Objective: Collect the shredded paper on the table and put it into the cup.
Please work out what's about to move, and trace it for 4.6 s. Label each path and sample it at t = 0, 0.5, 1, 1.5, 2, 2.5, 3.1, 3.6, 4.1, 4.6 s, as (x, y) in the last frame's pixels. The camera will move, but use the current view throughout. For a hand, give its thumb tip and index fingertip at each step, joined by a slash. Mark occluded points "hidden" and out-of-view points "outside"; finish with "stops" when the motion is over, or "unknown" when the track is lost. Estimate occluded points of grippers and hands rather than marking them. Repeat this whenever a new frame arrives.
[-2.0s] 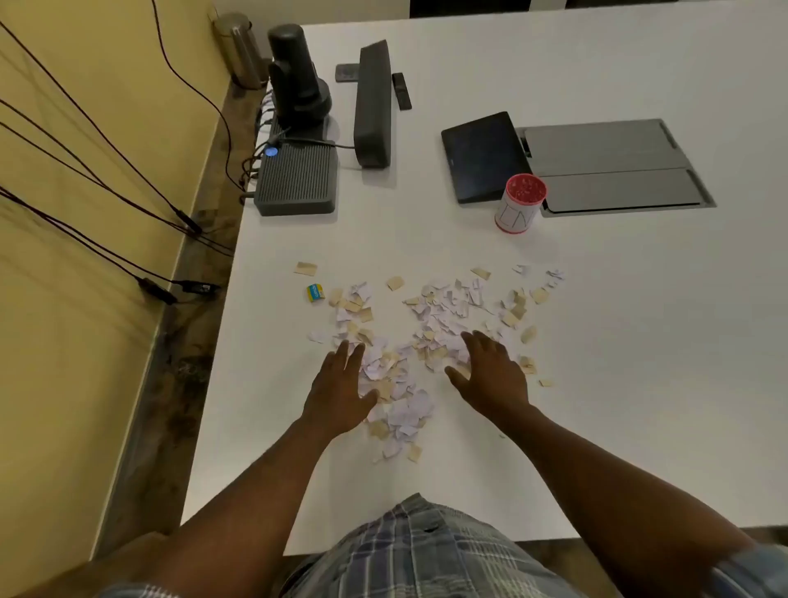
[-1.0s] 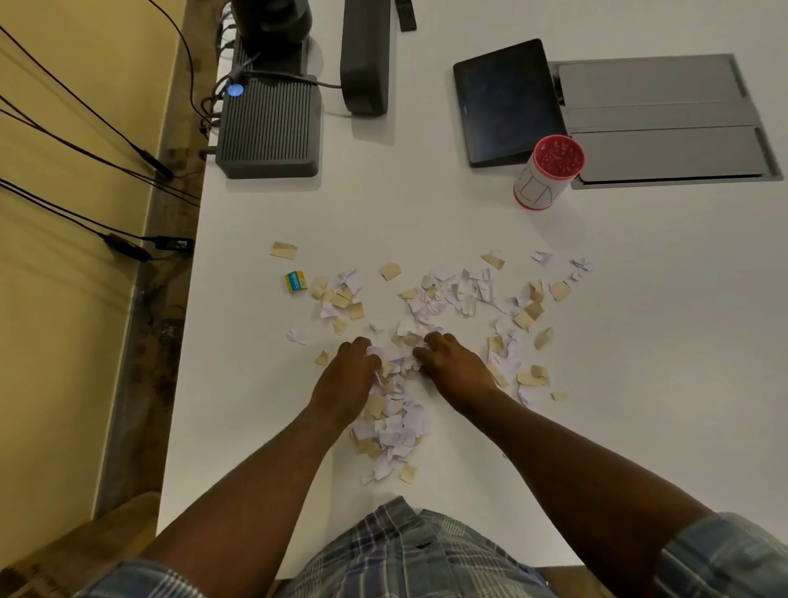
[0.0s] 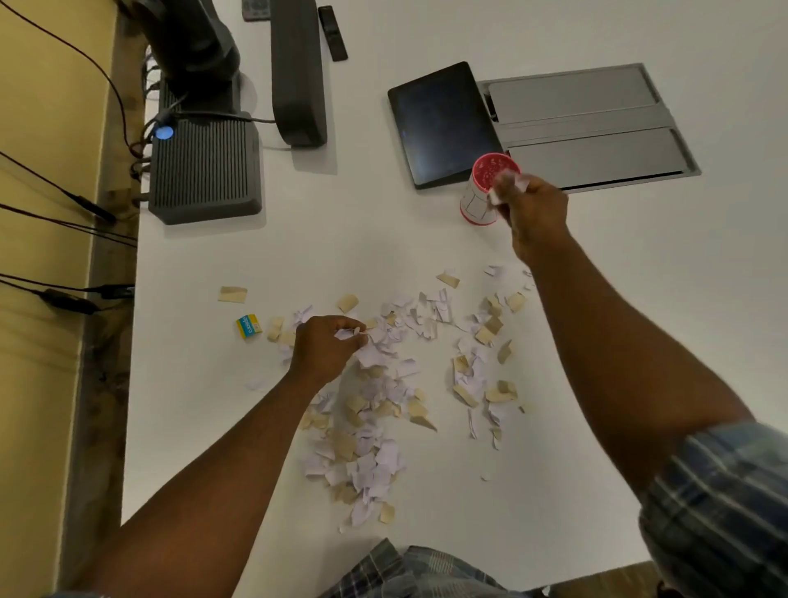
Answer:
shredded paper scraps: (376, 401) (376, 401) (376, 401) (376, 401) (376, 401) (376, 401) (388, 381) (399, 359) (396, 371) (393, 393)
left hand: (365, 336)/(361, 328) (376, 332)/(373, 323) (433, 253)/(432, 241) (512, 150)/(509, 142) (515, 179)/(505, 160) (443, 231)/(439, 228) (404, 330)/(393, 301) (404, 339)/(401, 324) (400, 330)/(396, 326) (407, 323)/(405, 321)
right hand: (496, 176)/(498, 183) (485, 173)/(501, 161) (523, 192)/(516, 207) (497, 299)/(498, 287) (498, 297)/(499, 286) (522, 224)/(537, 200) (494, 268)/(495, 262) (426, 337)/(419, 316) (468, 295)/(459, 285) (501, 153)/(500, 150)

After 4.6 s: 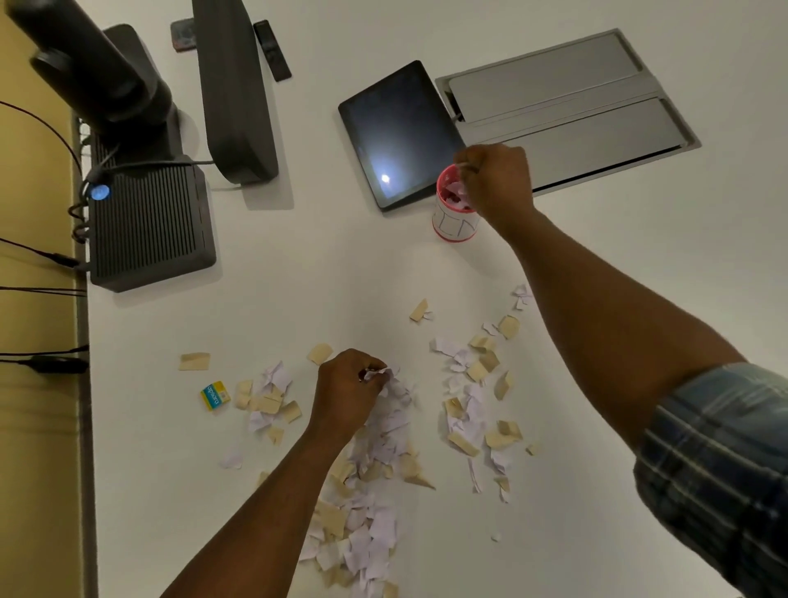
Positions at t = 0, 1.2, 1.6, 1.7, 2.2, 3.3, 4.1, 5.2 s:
shredded paper scraps: (379, 456) (379, 456) (367, 457) (376, 453) (381, 444) (394, 426) (368, 474) (368, 474)
left hand: (385, 372)/(383, 370) (485, 182)/(475, 167) (449, 198)/(438, 184) (432, 236)/(428, 223) (379, 462)/(357, 407) (371, 393)/(369, 385) (363, 394)/(365, 382) (446, 246)/(440, 233)
right hand: (464, 166)/(463, 161) (475, 339)/(503, 300) (429, 403)/(448, 326) (429, 403)/(443, 332) (428, 443)/(443, 369) (455, 345)/(441, 347) (452, 173)/(456, 165) (469, 337)/(479, 310)

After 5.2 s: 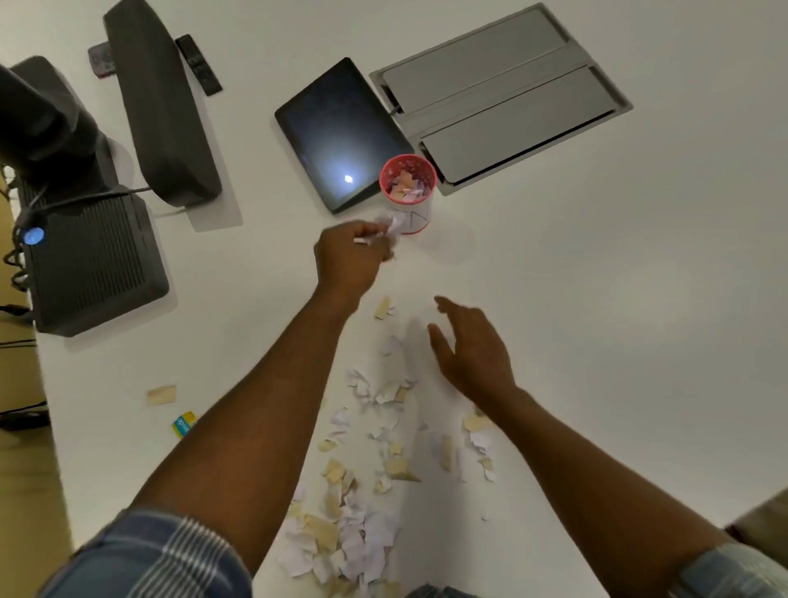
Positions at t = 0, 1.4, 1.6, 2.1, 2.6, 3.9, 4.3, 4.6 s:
shredded paper scraps: (361, 475) (361, 475) (361, 475) (352, 479) (366, 480) (355, 422) (358, 471) (358, 471)
left hand: (394, 240)/(386, 228) (374, 205)/(375, 185) (337, 310)/(342, 293) (337, 581)/(295, 508) (362, 532)/(347, 493) (323, 403)/(309, 407) (326, 344)/(317, 347) (331, 349)/(322, 356)
right hand: (431, 327)/(438, 299) (470, 388)/(467, 367) (485, 412)/(497, 386) (440, 486)/(454, 421) (375, 535)/(352, 473) (389, 366)/(389, 363) (404, 202)/(406, 198) (408, 159)/(405, 162)

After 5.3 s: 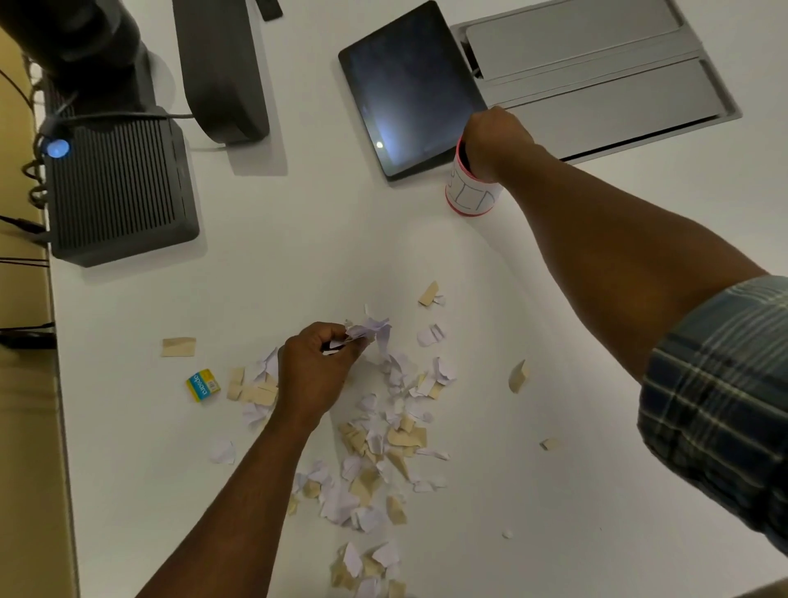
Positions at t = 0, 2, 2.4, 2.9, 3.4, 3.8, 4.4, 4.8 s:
small blue and yellow box: (202, 385) (202, 385) (202, 385) (202, 385) (256, 359) hidden hidden hidden
left hand: (367, 333)/(359, 330) (458, 150)/(466, 136) (309, 403)/(310, 391) (276, 453)/(247, 423) (259, 449)/(234, 420) (317, 422)/(291, 380) (367, 506)/(358, 441) (343, 474)/(355, 467)
right hand: (478, 160)/(480, 147) (483, 327)/(474, 321) (391, 396)/(386, 381) (232, 402)/(216, 367) (274, 375)/(257, 366) (403, 362)/(388, 352) (387, 454)/(376, 428) (425, 442)/(413, 428)

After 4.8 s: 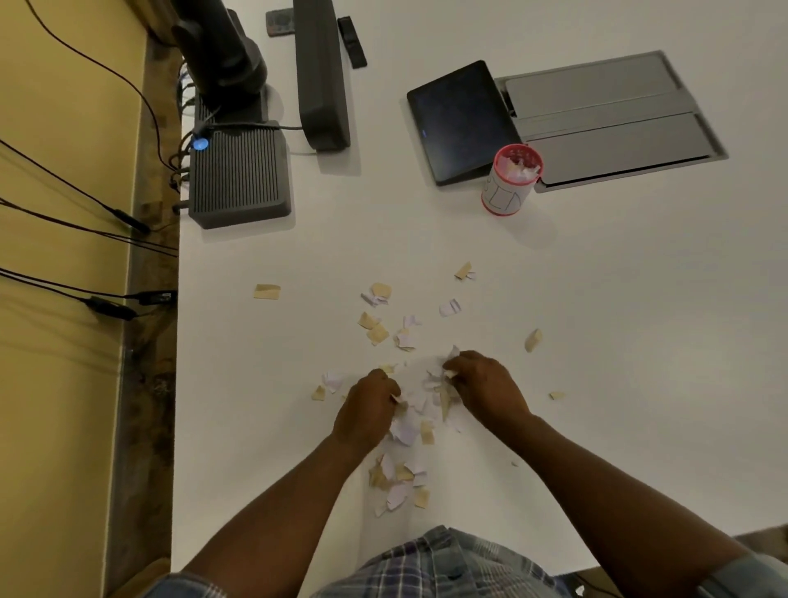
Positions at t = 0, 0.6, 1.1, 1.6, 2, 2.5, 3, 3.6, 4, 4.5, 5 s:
left hand: (387, 397)/(396, 394) (416, 326)/(415, 322) (412, 323)/(410, 319) (410, 317)/(407, 312) (422, 314)/(420, 310) (463, 234)/(464, 229) (529, 147)/(525, 146) (539, 171)/(531, 173) (523, 169)/(528, 153) (424, 328)/(424, 309) (396, 477)/(365, 423)
right hand: (455, 375)/(445, 366) (536, 175)/(529, 179) (513, 169)/(517, 168) (502, 173)/(508, 164) (517, 157)/(525, 152) (523, 170)/(519, 165) (555, 240)/(538, 229) (537, 287)/(522, 279) (530, 295)/(514, 283) (491, 369)/(482, 353) (502, 438)/(507, 403)

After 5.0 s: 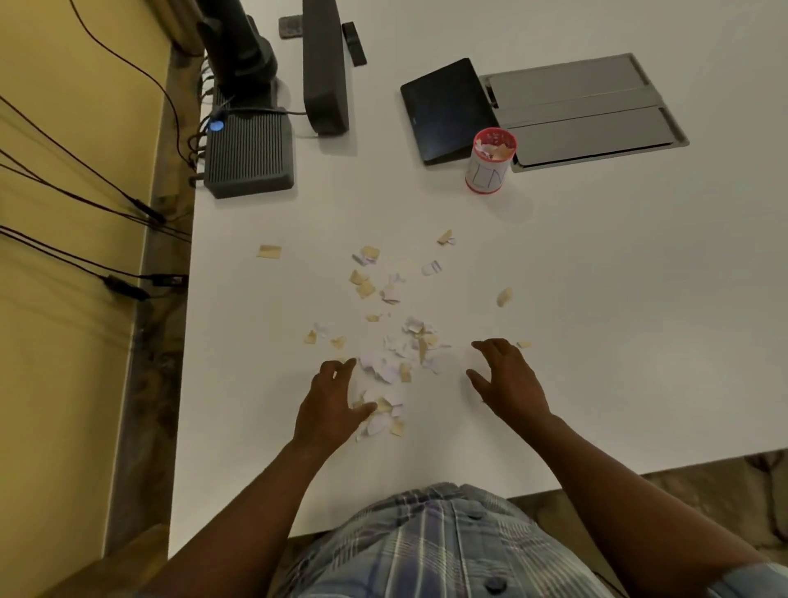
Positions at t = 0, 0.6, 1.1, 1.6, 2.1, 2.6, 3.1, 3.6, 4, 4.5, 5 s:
shredded paper scraps: (394, 358) (394, 361) (405, 366) (404, 364) (399, 361) (396, 332) (386, 306) (385, 272) (398, 254) (449, 184) (496, 154)
left hand: (375, 403)/(350, 359) (391, 433)/(359, 382) (417, 409)/(382, 360) (418, 398)/(381, 344) (393, 368)/(387, 353) (387, 331)/(384, 324) (379, 297)/(379, 295) (388, 253)/(386, 251) (406, 235)/(404, 233) (458, 164)/(457, 160) (504, 139)/(503, 133)
right hand: (469, 371)/(476, 342) (500, 379)/(533, 336) (455, 408)/(457, 357) (420, 387)/(423, 318) (419, 357)/(411, 352) (423, 321)/(417, 325) (432, 266)/(432, 264) (484, 138)/(487, 135) (486, 140)/(496, 144) (502, 128)/(496, 130) (515, 193)/(504, 188)

